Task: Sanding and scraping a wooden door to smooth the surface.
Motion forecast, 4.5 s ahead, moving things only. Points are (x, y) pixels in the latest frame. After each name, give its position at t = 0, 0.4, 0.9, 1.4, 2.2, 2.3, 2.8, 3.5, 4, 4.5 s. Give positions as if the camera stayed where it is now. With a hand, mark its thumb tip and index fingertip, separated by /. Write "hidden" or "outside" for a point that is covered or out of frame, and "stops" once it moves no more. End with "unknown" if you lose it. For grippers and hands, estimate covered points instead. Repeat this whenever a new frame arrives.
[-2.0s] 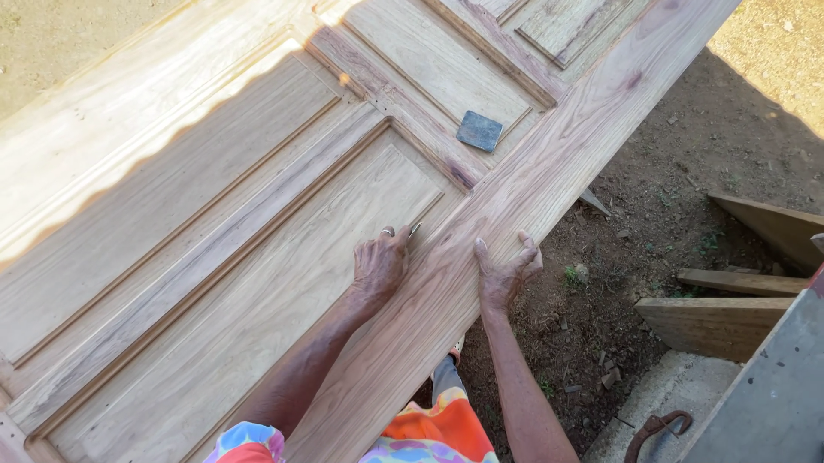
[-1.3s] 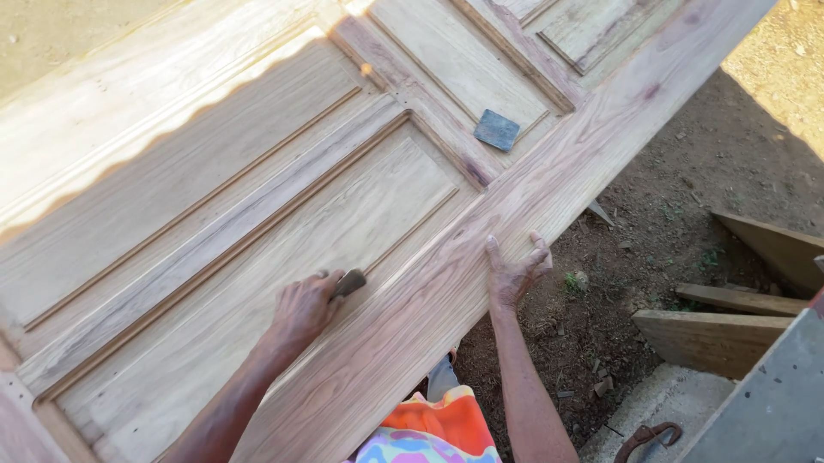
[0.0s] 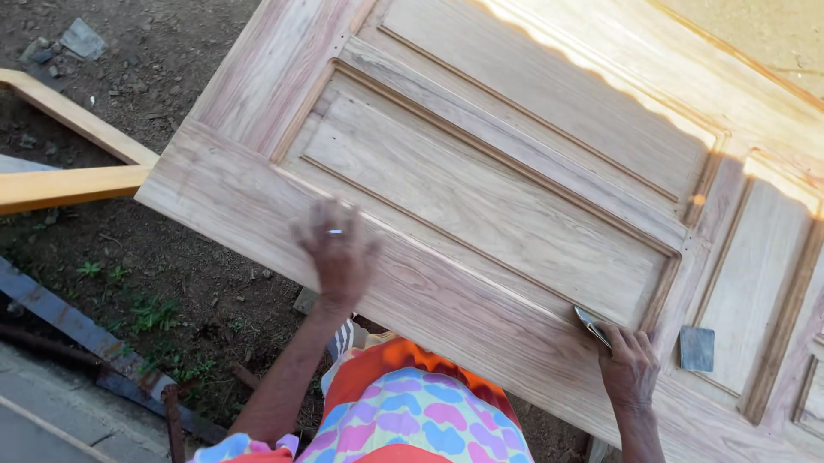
folded dark sandpaper: (594, 327) (533, 300) (406, 228) (314, 169) (539, 296) (515, 281) (403, 213) (316, 165) (303, 162) (291, 177)
left hand: (383, 233)/(356, 204) (284, 218)/(239, 206) (274, 221)/(236, 208) (274, 221)/(240, 209) (274, 217)/(247, 206) (275, 219)/(248, 208) (273, 220)/(245, 208) (273, 221)/(244, 208) (275, 230)/(242, 212) (191, 160)/(155, 140)
right hand: (600, 342)/(602, 324) (541, 313)/(539, 295) (412, 239)/(415, 231) (324, 184)/(329, 173) (542, 304)/(546, 298) (518, 289)/(523, 282) (405, 223)/(413, 218) (323, 178)/(329, 165) (309, 174)/(317, 162) (293, 189)/(301, 177)

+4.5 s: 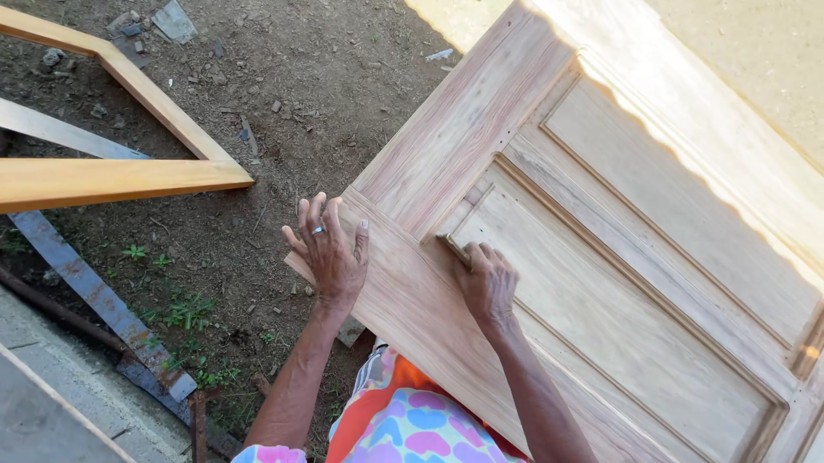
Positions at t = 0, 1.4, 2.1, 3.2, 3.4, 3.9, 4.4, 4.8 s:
folded dark sandpaper: (456, 251) (482, 230) (476, 207) (467, 218) (463, 231) (480, 261) (468, 291) (438, 268)
left hand: (366, 225)/(335, 201) (365, 245)/(354, 200) (361, 243)/(355, 182) (355, 238)/(354, 179) stops
right hand: (455, 262)/(468, 253) (474, 226)/(480, 246) (467, 208)/(474, 221) (457, 219)/(465, 229) (452, 230)/(461, 238) (481, 272)/(490, 269) (477, 312)/(481, 280) (458, 280)/(461, 257)

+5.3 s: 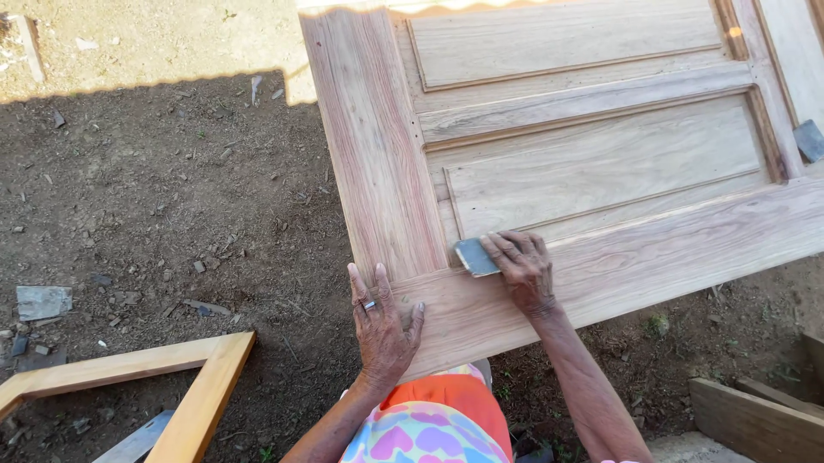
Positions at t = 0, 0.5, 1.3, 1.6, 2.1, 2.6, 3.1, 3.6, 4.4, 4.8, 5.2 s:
folded dark sandpaper: (479, 256) (506, 250) (504, 250) (483, 247) (517, 226) (474, 223) (498, 136) (545, 161) (478, 165) (508, 154) (582, 145)
left hand: (421, 304)/(377, 266) (423, 305)/(378, 267) (422, 303)/(376, 265) (423, 303)/(377, 265) (421, 306)/(376, 266) (421, 304)/(375, 266) (441, 314)/(394, 278) (419, 321)/(377, 309) (412, 314)/(373, 303) (408, 312)/(369, 307) (411, 307)/(369, 302)
right hand: (499, 248)/(489, 233) (522, 253)/(508, 234) (520, 253)/(505, 235) (500, 245)/(491, 230) (532, 218)/(533, 214) (462, 226)/(471, 216) (498, 147)/(502, 132) (555, 159)/(551, 152) (484, 162)/(478, 157) (519, 148)/(513, 147) (594, 142)/(591, 134)

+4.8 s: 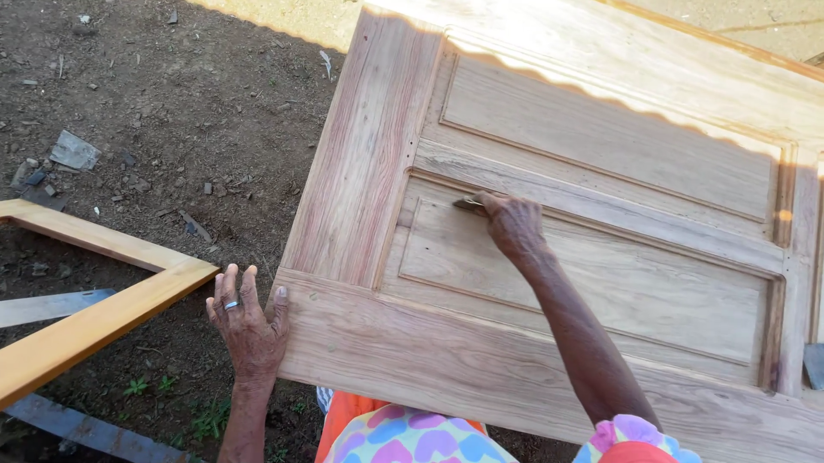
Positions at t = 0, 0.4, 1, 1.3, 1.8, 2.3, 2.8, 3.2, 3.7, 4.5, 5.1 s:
folded dark sandpaper: (471, 205) (552, 231) (422, 201) (469, 212) (477, 212) (447, 210) (473, 209) (629, 254) (481, 208) (701, 277) (536, 236)
left hand: (286, 292)/(253, 268) (291, 289)/(256, 264) (295, 290)/(258, 264) (300, 290)/(265, 264) (300, 291)/(266, 261) (297, 289)/(264, 261) (295, 284)/(264, 258) (295, 281)/(269, 257) (288, 277)/(260, 255) (282, 282)/(252, 266) (452, 281)/(453, 236)
right hand: (484, 204)/(480, 201) (563, 233)/(565, 224) (442, 200)/(428, 196) (477, 211)/(469, 207) (493, 213)/(480, 207) (464, 211)/(447, 205) (495, 210)/(479, 206) (640, 261)/(635, 247) (496, 206)/(489, 203) (709, 281)/(707, 268) (556, 237)/(548, 230)

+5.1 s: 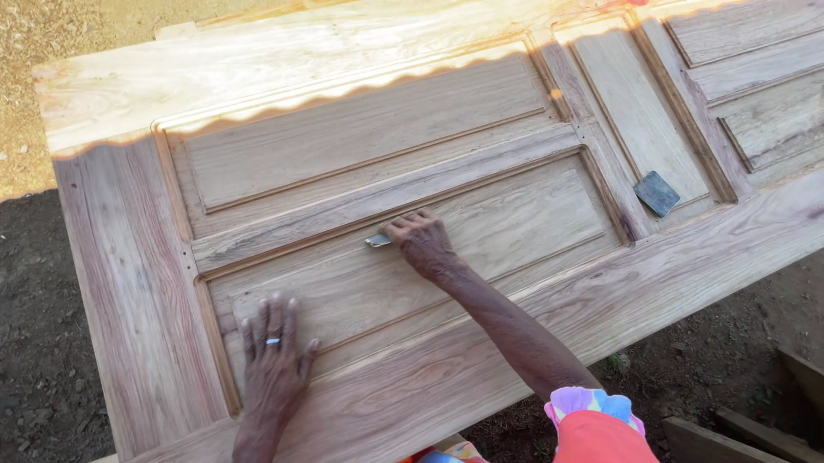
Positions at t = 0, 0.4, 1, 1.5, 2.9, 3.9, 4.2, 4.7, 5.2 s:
folded dark sandpaper: (381, 239) (527, 191) (433, 221) (549, 194) (390, 243) (568, 181) (597, 202) (574, 174) (558, 178)
left hand: (317, 341)/(290, 301) (345, 314)/(326, 270) (345, 310)/(311, 265) (346, 311)/(312, 265) (391, 337)/(358, 289) (413, 363)/(373, 320) (413, 359)/(374, 317) (410, 364)/(372, 323) (412, 367)/(378, 329)
right hand: (397, 230)/(388, 227) (542, 183)/(529, 180) (446, 215)/(438, 209) (563, 193)/(549, 180) (403, 240)/(393, 230) (584, 190)/(578, 187) (603, 208)/(607, 206) (580, 184)/(580, 183) (567, 176)/(559, 170)

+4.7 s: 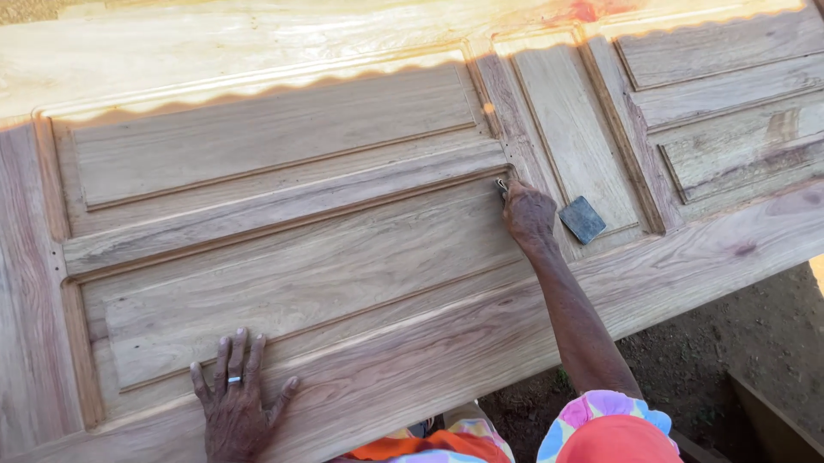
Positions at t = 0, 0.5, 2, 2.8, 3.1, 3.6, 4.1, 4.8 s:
folded dark sandpaper: (502, 188) (477, 193) (395, 215) (358, 220) (386, 216) (402, 209) (301, 239) (531, 191)
left hand: (297, 384)/(257, 340) (297, 388)/(262, 347) (305, 394)/(269, 358) (306, 396)/(267, 362) (303, 396)/(265, 363) (301, 398)/(261, 368) (290, 396)/(256, 361) (295, 389)/(259, 353)
right hand: (507, 199)/(509, 197) (485, 190)/(478, 184) (403, 205)/(403, 204) (358, 226)/(362, 209) (387, 224)/(390, 205) (402, 218)/(408, 200) (314, 230)/(305, 224) (517, 190)/(525, 184)

